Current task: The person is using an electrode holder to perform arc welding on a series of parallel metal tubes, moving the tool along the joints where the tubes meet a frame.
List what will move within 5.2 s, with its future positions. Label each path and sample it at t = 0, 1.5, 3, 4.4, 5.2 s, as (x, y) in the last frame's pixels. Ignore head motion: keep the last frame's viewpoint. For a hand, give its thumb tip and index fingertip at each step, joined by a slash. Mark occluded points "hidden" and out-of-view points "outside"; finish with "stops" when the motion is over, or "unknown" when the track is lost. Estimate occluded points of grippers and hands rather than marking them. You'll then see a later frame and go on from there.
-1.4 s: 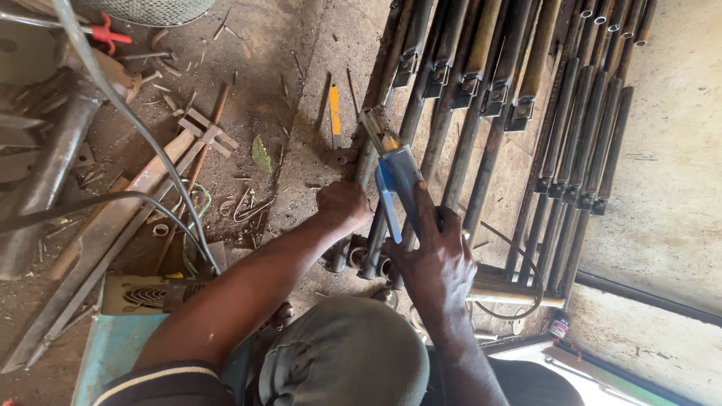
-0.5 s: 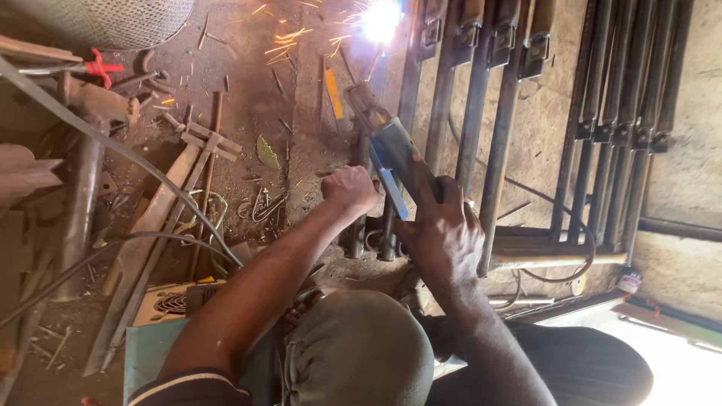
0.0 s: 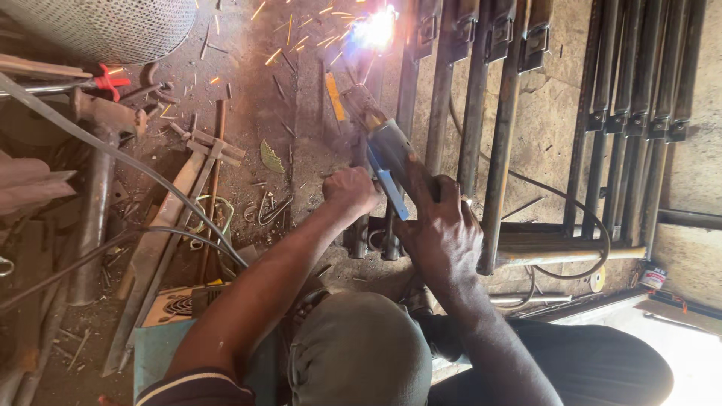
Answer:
blue electrode holder: (389, 152) (390, 158) (384, 165) (385, 172) (414, 162)
left hand: (378, 196)/(355, 190) (378, 180)/(352, 196) (374, 185)/(348, 188) (363, 188)/(348, 191) (360, 189)/(340, 194)
right hand: (402, 221)/(413, 156) (395, 235)/(413, 165) (388, 234)/(407, 170) (384, 241)/(405, 175) (399, 228)/(441, 179)

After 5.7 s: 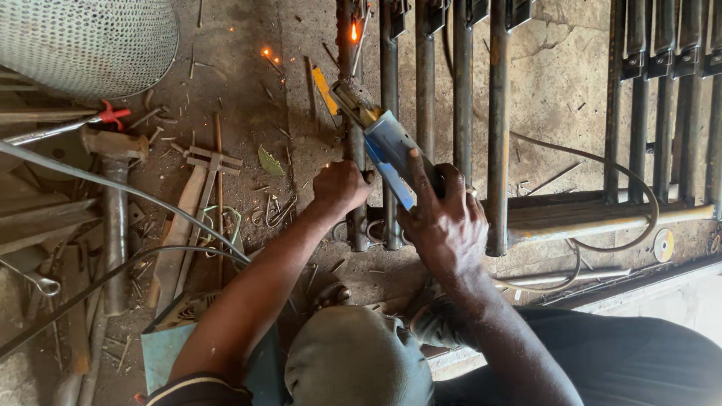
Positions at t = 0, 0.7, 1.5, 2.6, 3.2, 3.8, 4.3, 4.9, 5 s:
blue electrode holder: (391, 144) (399, 130) (400, 134) (401, 137) (400, 138) stops
left hand: (371, 177)/(352, 188) (370, 181)/(351, 189) (369, 180)/(350, 186) (368, 181)/(343, 183) (364, 180)/(343, 188) (361, 182)/(342, 189) (359, 187)/(338, 185) (365, 184)/(336, 186) (363, 183)/(338, 187)
right hand: (400, 213)/(414, 152) (407, 204)/(424, 134) (408, 208)/(425, 137) (408, 210)/(425, 140) (404, 207)/(426, 140) (401, 213)/(423, 144) stops

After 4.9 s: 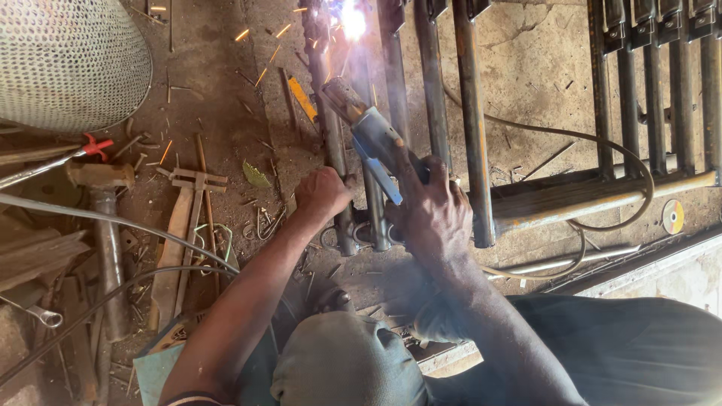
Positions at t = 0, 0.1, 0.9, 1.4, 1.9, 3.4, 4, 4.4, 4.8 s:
blue electrode holder: (376, 138) (375, 137) (377, 139) (379, 142) (399, 132) (409, 115) stops
right hand: (391, 210)/(398, 139) (390, 211)/(398, 139) (390, 212)/(402, 143) (390, 211)/(401, 142) (409, 186)/(428, 137) (416, 187)/(434, 116) (418, 188)/(435, 119) stops

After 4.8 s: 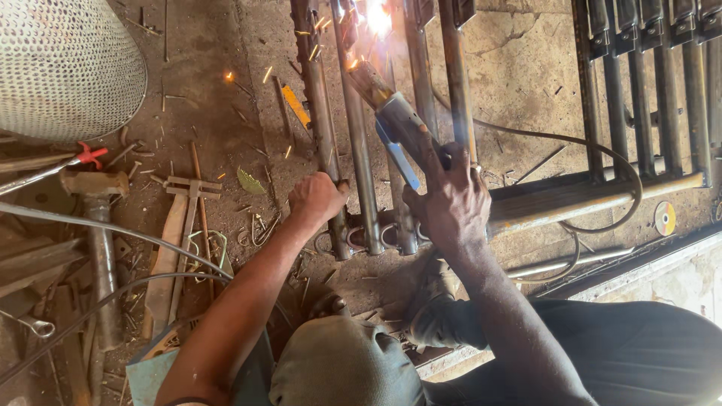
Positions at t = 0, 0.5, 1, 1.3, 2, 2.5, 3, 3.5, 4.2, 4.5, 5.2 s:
blue electrode holder: (398, 124) (400, 125) (401, 126) (401, 129) (400, 130) (402, 133) (405, 134) (424, 121) (498, 145) (447, 131) (445, 127)
right hand: (409, 196)/(425, 126) (410, 198)/(426, 128) (411, 199)/(426, 130) (410, 200)/(426, 131) (411, 201)/(423, 135) (411, 204)/(424, 140) (409, 205)/(426, 136) (434, 186)/(455, 126) (466, 208)/(528, 158) (451, 191)/(477, 132) (446, 188)/(466, 131)

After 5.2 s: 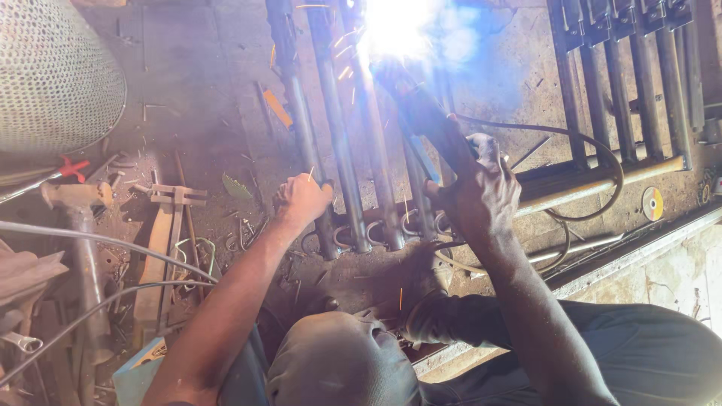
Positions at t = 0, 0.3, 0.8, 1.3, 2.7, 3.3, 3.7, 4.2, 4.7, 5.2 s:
blue electrode holder: (426, 122) (423, 119) (538, 107) hidden hidden (696, 185) (566, 123) (517, 124) (514, 92) (493, 93)
brown welding cable: (618, 169) (618, 169) (618, 169) (618, 169) (637, 217) (564, 158) (471, 147) (406, 191) (384, 170) (429, 149)
left hand: (329, 185)/(315, 192) (330, 188)/(311, 193) (323, 186)/(312, 196) (291, 205)/(274, 213) (619, 242)/(601, 238) (514, 185)/(480, 173) (411, 178)/(384, 162) (332, 231)/(318, 223) (312, 199)/(292, 199) (373, 178)/(358, 184)
right hand: (432, 184)/(448, 124) (433, 186)/(445, 126) (500, 189)/(540, 141) outside outside (677, 171)/(640, 155) (597, 116)/(544, 125) (540, 109)/(498, 120) (537, 89)/(492, 92) (504, 96)/(478, 94)

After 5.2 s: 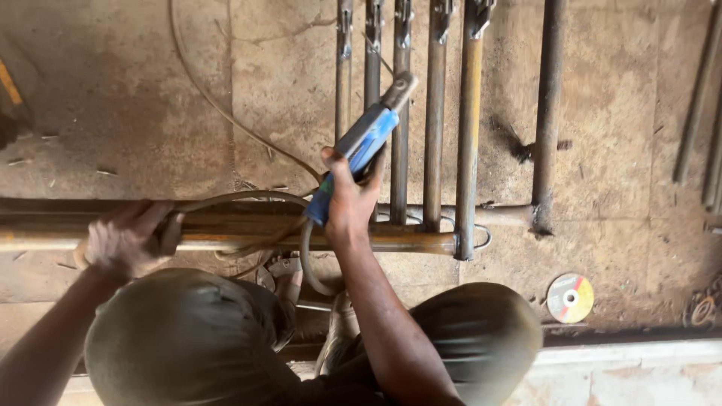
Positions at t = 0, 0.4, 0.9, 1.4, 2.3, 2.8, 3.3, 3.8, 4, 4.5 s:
blue electrode holder: (363, 141) (383, 144) (413, 138) (429, 142) (431, 135) (424, 136) stops
brown welding cable: (254, 194) (300, 183) (346, 177) (352, 250) stops
left hand: (172, 209)/(168, 211) (246, 220)/(229, 205) (313, 183)/(310, 166) (349, 172)/(344, 170) (358, 172)/(370, 175) (360, 166)/(373, 172) (360, 162)/(375, 171) (357, 158)/(374, 169) (356, 156)/(373, 168) (354, 153)/(372, 167)
right hand: (327, 151)/(378, 137) (349, 154)/(394, 138) (387, 144)/(418, 141) (401, 155)/(414, 143) (392, 148)/(445, 140) (393, 148)/(439, 141) (395, 148)/(439, 133) (399, 148)/(438, 135) stops

